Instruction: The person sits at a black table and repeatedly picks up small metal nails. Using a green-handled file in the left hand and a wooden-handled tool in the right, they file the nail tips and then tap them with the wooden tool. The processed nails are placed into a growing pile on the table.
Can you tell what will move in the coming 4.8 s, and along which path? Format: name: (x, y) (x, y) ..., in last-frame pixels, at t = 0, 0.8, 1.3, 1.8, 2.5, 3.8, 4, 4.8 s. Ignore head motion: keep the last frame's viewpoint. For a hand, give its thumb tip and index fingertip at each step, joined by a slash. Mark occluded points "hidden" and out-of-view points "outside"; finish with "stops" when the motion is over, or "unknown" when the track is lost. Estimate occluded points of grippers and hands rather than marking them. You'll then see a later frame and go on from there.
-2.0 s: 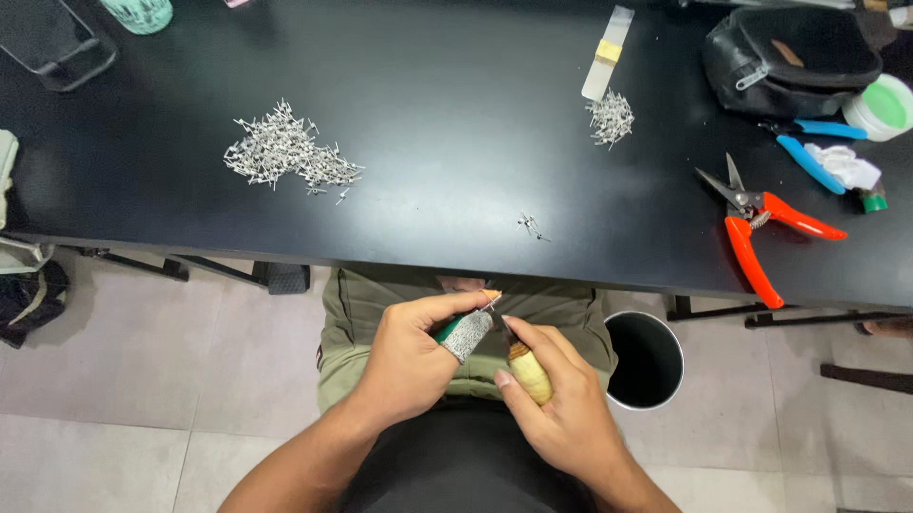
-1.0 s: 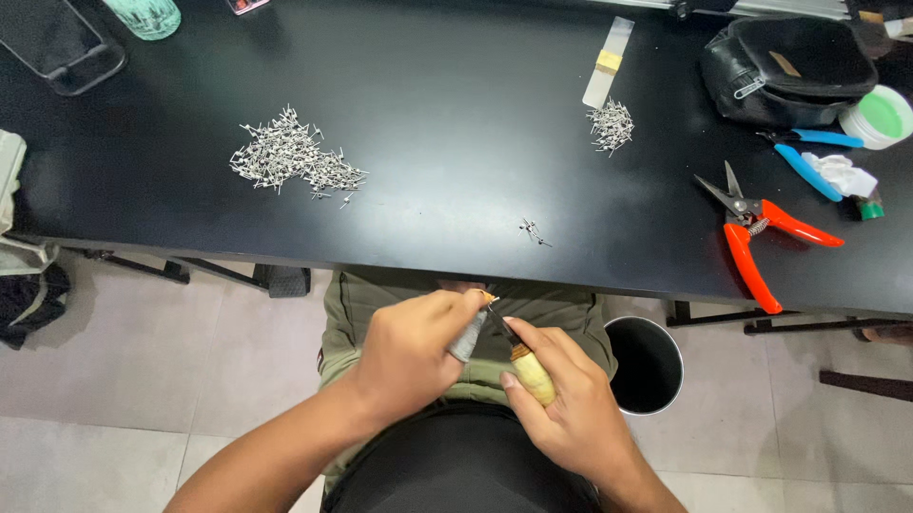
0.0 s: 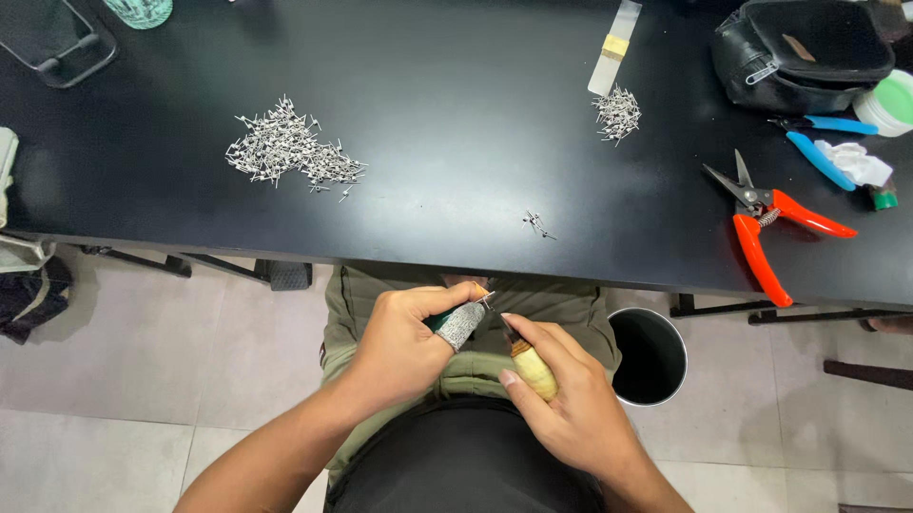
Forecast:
green-handled file: (438, 321) (439, 319) (446, 329) hidden hidden hidden hidden (504, 339)
wooden-handled plier tool: (529, 363) (530, 361) (533, 362) (538, 363) (523, 364) (543, 405) (573, 355) (659, 208)
red-handled snips: (763, 215) (763, 215) (763, 215) (763, 215) (763, 215) (763, 215) (763, 215) (786, 217)
left hand: (464, 321)/(489, 293) (475, 323)/(492, 297) (468, 331)/(491, 303) (444, 347)/(483, 310) (475, 320)/(477, 308) (455, 424)/(452, 420) (457, 414)/(452, 407) (531, 288)/(542, 294)
right hand: (507, 374)/(506, 319) (511, 372)/(508, 318) (510, 372)/(508, 317) (515, 375)/(509, 318) (507, 372)/(503, 320) (543, 399)/(521, 382) (578, 347)/(557, 324) (752, 245)/(791, 190)

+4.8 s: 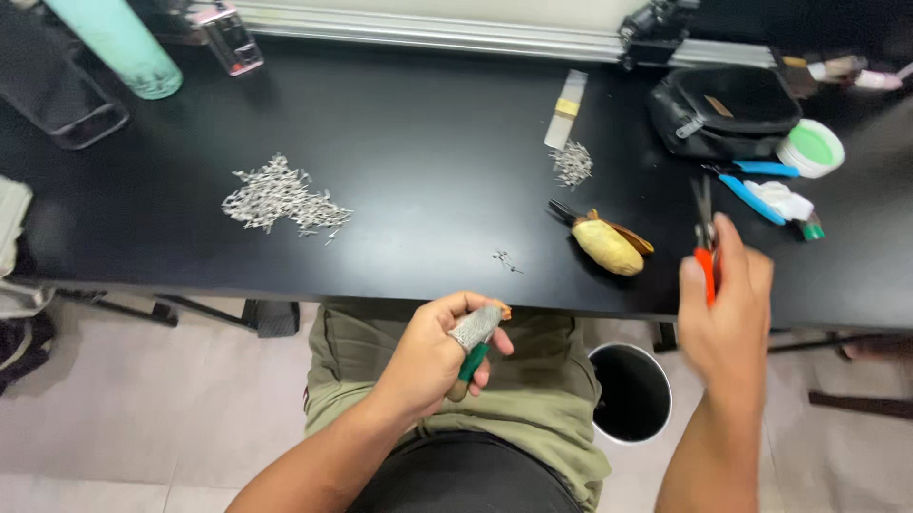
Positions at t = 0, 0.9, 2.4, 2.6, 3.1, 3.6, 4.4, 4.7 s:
green-handled file: (472, 362) (458, 350) (279, 243) (385, 291) (430, 341) (439, 351) hidden hidden
wooden-handled plier tool: (602, 241) (602, 241) (586, 233) (577, 236) (577, 244) (524, 266) (568, 325) (535, 343)
red-handled snips: (708, 245) (487, 354) (697, 243) stops
small metal nail: (515, 269) (515, 269) (515, 269) (515, 269) (515, 269) (512, 292) (507, 334) (489, 325)
left hand: (494, 314)/(505, 319) (468, 297)/(466, 308) (315, 221)/(308, 225) (415, 279)/(418, 262) (464, 335)/(468, 316) (460, 354)/(474, 319) (474, 346)/(499, 323) (476, 341)/(487, 317)
right hand: (687, 271)/(714, 223) (481, 387)/(500, 317) (597, 255)/(604, 209) (571, 257)/(573, 216) (572, 259)/(582, 218) (526, 274)/(521, 264) (526, 327)/(543, 308) (501, 346)/(521, 313)

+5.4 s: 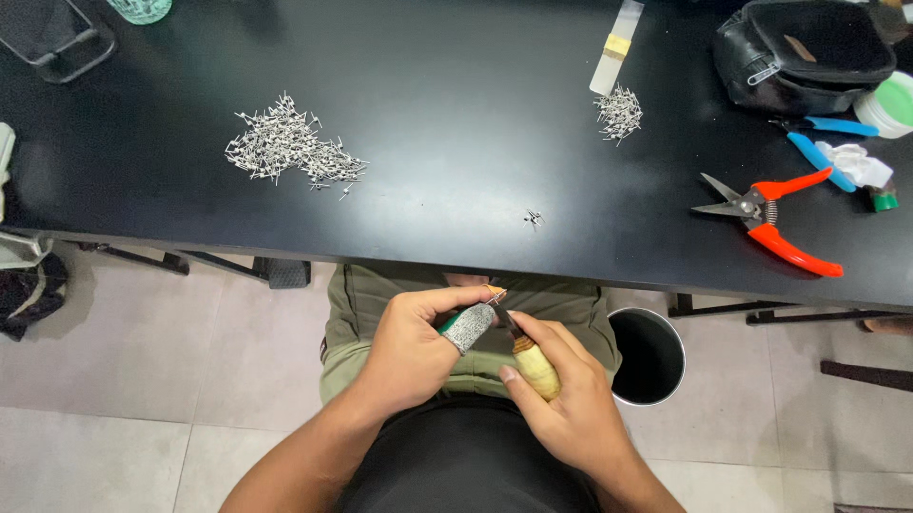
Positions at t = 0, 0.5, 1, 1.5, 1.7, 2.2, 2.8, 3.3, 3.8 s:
green-handled file: (449, 323) (444, 319) (438, 316) (443, 313) (446, 313) hidden hidden hidden (447, 346)
left hand: (493, 319)/(504, 293) (479, 312)/(497, 299) (471, 315)/(491, 292) (449, 329)/(487, 293) (439, 327)/(480, 282) (434, 336)/(479, 297) (440, 328)/(480, 302) (482, 307)/(489, 313) (473, 315)/(492, 313)
right hand: (507, 369)/(511, 316) (512, 366)/(514, 313) (509, 372)/(508, 317) (505, 372)/(504, 318) (509, 368)/(508, 313) (509, 369)/(508, 317) (510, 369)/(508, 316) (514, 374)/(512, 323) (523, 382)/(526, 328)

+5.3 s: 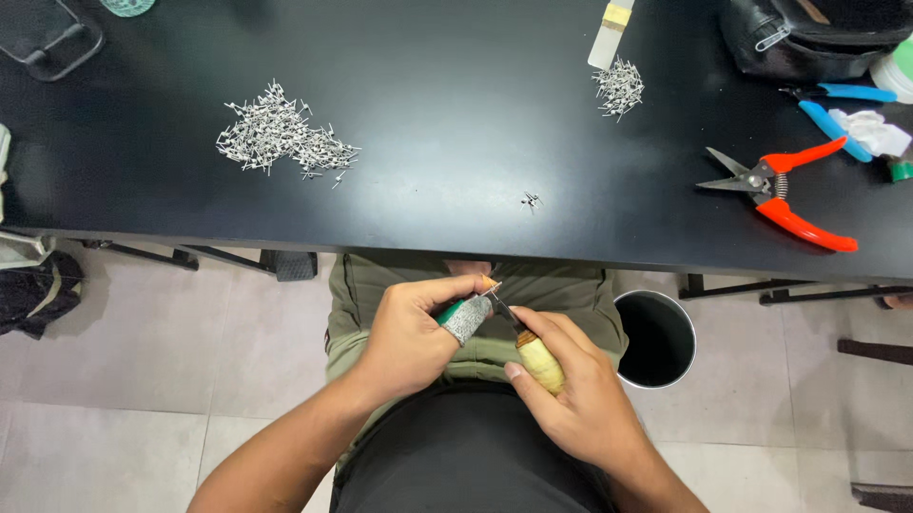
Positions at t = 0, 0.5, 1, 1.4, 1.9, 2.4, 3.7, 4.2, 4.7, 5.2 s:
green-handled file: (449, 313) (447, 316) hidden hidden hidden hidden hidden (309, 168) hidden hidden
wooden-handled plier tool: (536, 356) (545, 355) (546, 356) (536, 359) (558, 353) (544, 395) (649, 265) (550, 187) (613, 271) (588, 315)
small metal nail: (492, 288) (490, 286) (496, 291) hidden hidden hidden hidden (368, 158) stops
left hand: (489, 309)/(497, 291) (480, 311)/(489, 287) (455, 329)/(486, 297) (482, 304)/(485, 304) (447, 382)/(469, 350) (457, 414)/(453, 418) (448, 273)/(430, 272) (331, 155)/(324, 120) (482, 309)/(523, 289) (506, 307)/(527, 284)
right hand: (513, 365)/(512, 311) (520, 368)/(515, 313) (521, 365)/(517, 311) (517, 366)/(511, 313) (559, 365)/(535, 335) (537, 389)/(520, 381) (594, 271)/(631, 211) (544, 206)/(541, 186) (558, 284)/(583, 254) (542, 326)/(569, 275)

